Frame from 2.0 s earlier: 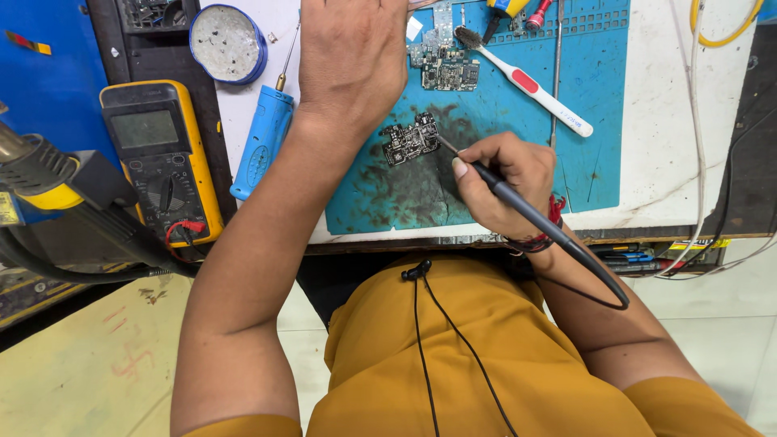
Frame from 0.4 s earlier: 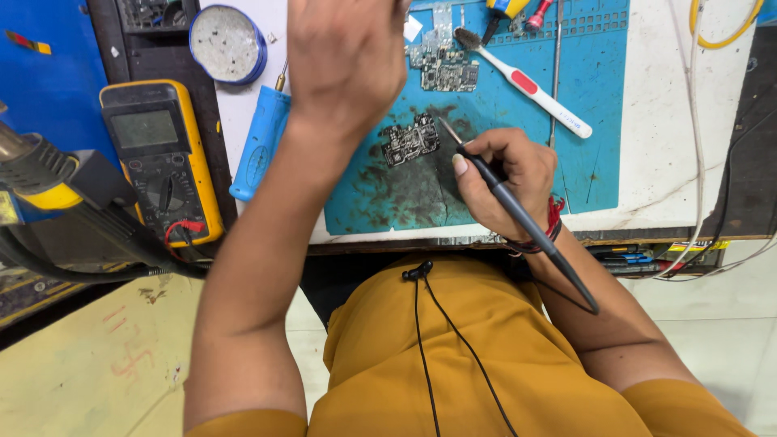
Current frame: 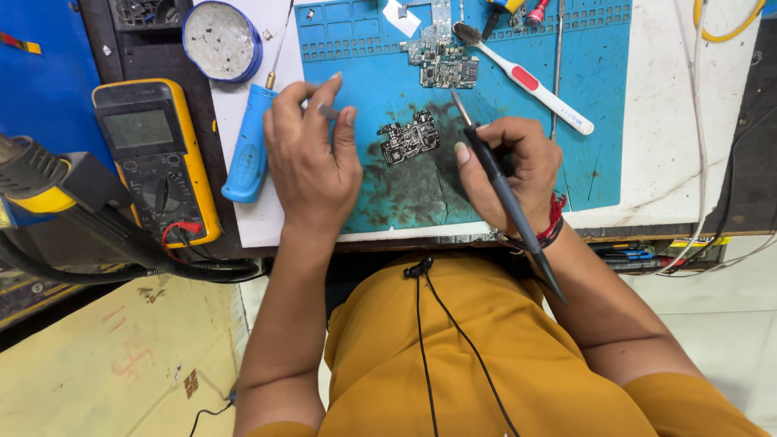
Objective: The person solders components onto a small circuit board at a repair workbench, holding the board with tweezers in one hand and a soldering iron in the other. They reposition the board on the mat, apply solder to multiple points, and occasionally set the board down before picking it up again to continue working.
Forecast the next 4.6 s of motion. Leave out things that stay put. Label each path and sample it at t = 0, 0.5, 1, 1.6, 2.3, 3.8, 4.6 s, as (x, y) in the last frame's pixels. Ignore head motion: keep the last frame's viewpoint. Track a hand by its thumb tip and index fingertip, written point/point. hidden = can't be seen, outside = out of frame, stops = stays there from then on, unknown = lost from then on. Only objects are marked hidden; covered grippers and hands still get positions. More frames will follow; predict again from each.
dark grey soldering iron: (504, 192) (553, 172) (549, 175) (548, 178) (547, 179) stops
metal tweezers: (324, 112) (355, 142) (375, 137) stops
left hand: (349, 104)/(332, 73) (401, 137)/(398, 122) (412, 135)/(403, 129) stops
right hand: (463, 144)/(485, 130) (481, 137)/(483, 132) (476, 141)/(480, 142) (475, 142)/(481, 145) stops

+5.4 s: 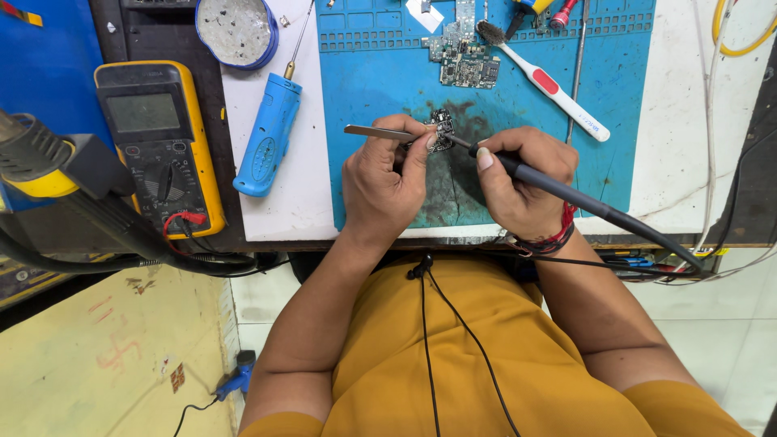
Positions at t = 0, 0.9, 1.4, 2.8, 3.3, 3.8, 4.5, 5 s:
dark grey soldering iron: (557, 189) (556, 189) (558, 189) (559, 188) (562, 188) (465, 178) (522, 178) (548, 198)
metal tweezers: (391, 135) (392, 134) (391, 135) (392, 134) (391, 134) (345, 143) (364, 124) (373, 131)
left hand: (430, 134)/(422, 129) (428, 133)/(419, 128) (427, 132)/(419, 128) (428, 133)/(420, 129) (427, 134)/(419, 129) (396, 137)/(381, 124) (409, 129)/(401, 120) (417, 133)/(406, 130)
right hand: (485, 149)/(491, 147) (487, 148)/(491, 147) (489, 147)/(494, 148) (489, 146)/(494, 147) (492, 143)/(495, 138) (441, 157)/(443, 116) (480, 142)/(508, 99) (478, 159)/(486, 152)

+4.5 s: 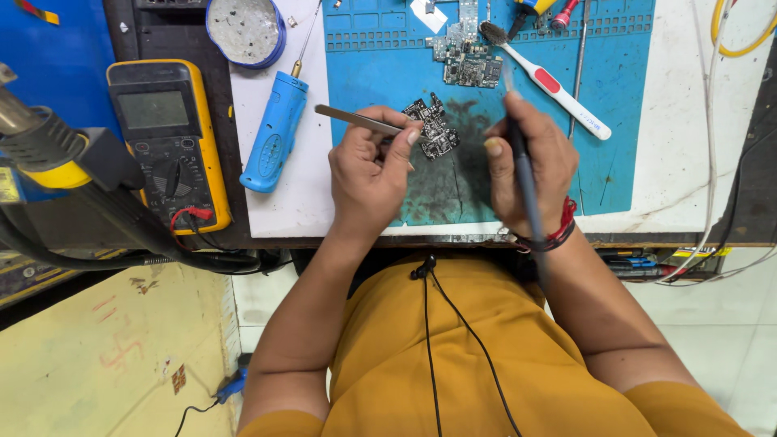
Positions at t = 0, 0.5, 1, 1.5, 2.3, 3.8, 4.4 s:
dark grey soldering iron: (524, 176) (550, 196) (540, 208) stops
metal tweezers: (368, 123) (377, 130) (379, 130) (379, 130) (380, 130) (381, 147) (379, 145)
right hand: (483, 141)/(510, 98) (480, 158)/(489, 150) (474, 167)/(482, 170) stops

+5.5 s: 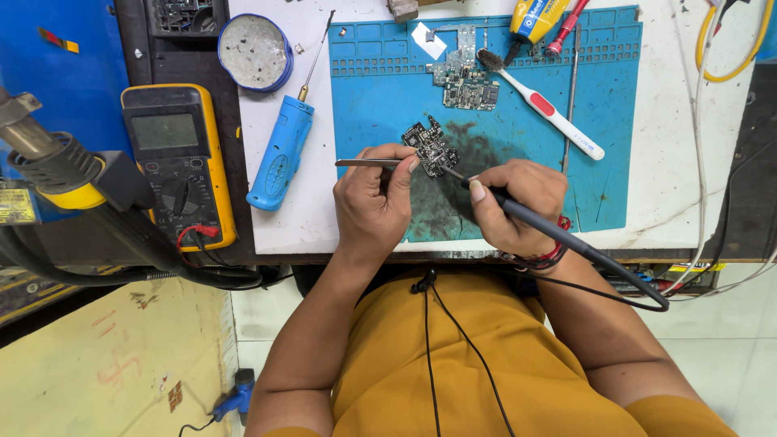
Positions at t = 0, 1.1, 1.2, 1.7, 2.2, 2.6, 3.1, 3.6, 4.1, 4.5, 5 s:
dark grey soldering iron: (540, 223) (542, 226) (527, 214) (457, 188) (484, 198) (545, 211) (539, 213) (536, 212) (515, 206) (475, 195) (542, 199)
metal tweezers: (380, 163) (381, 162) (381, 162) (372, 165) (373, 167) (377, 167) (380, 167) (380, 168) (376, 175) (366, 176) (364, 163)
small black circuit board: (431, 147) (430, 147) (430, 148) (426, 148) (428, 155) (427, 156) (428, 156) (429, 157) (430, 153) (430, 167) (433, 170)
right hand: (477, 181)/(483, 186) (479, 180)/(484, 180) (474, 171)/(477, 159) (440, 173)/(436, 128) (448, 164)/(455, 125) (480, 171)/(485, 165) (476, 173)/(479, 174) (474, 173)/(478, 175) (469, 161)/(471, 147) (442, 170)/(447, 141) (477, 164)/(482, 153)

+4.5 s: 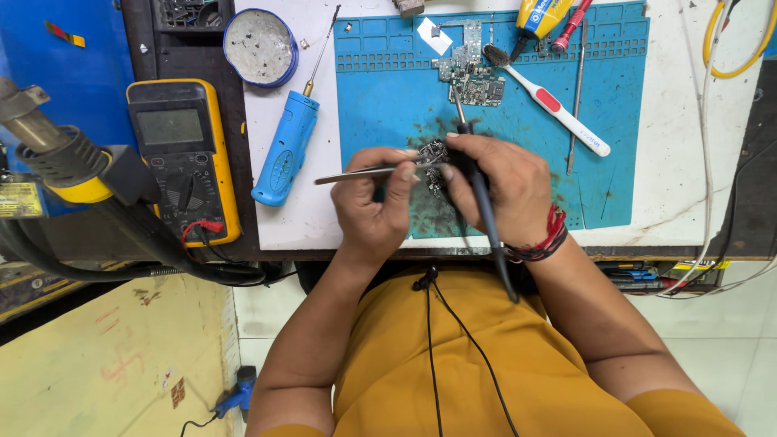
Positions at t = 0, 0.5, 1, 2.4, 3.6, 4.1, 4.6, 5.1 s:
dark grey soldering iron: (480, 192) (547, 196) (543, 201) stops
metal tweezers: (370, 172) (368, 159) (380, 160) stops
right hand: (446, 167)/(452, 137) (482, 161)/(487, 149) (476, 168)/(477, 167) stops

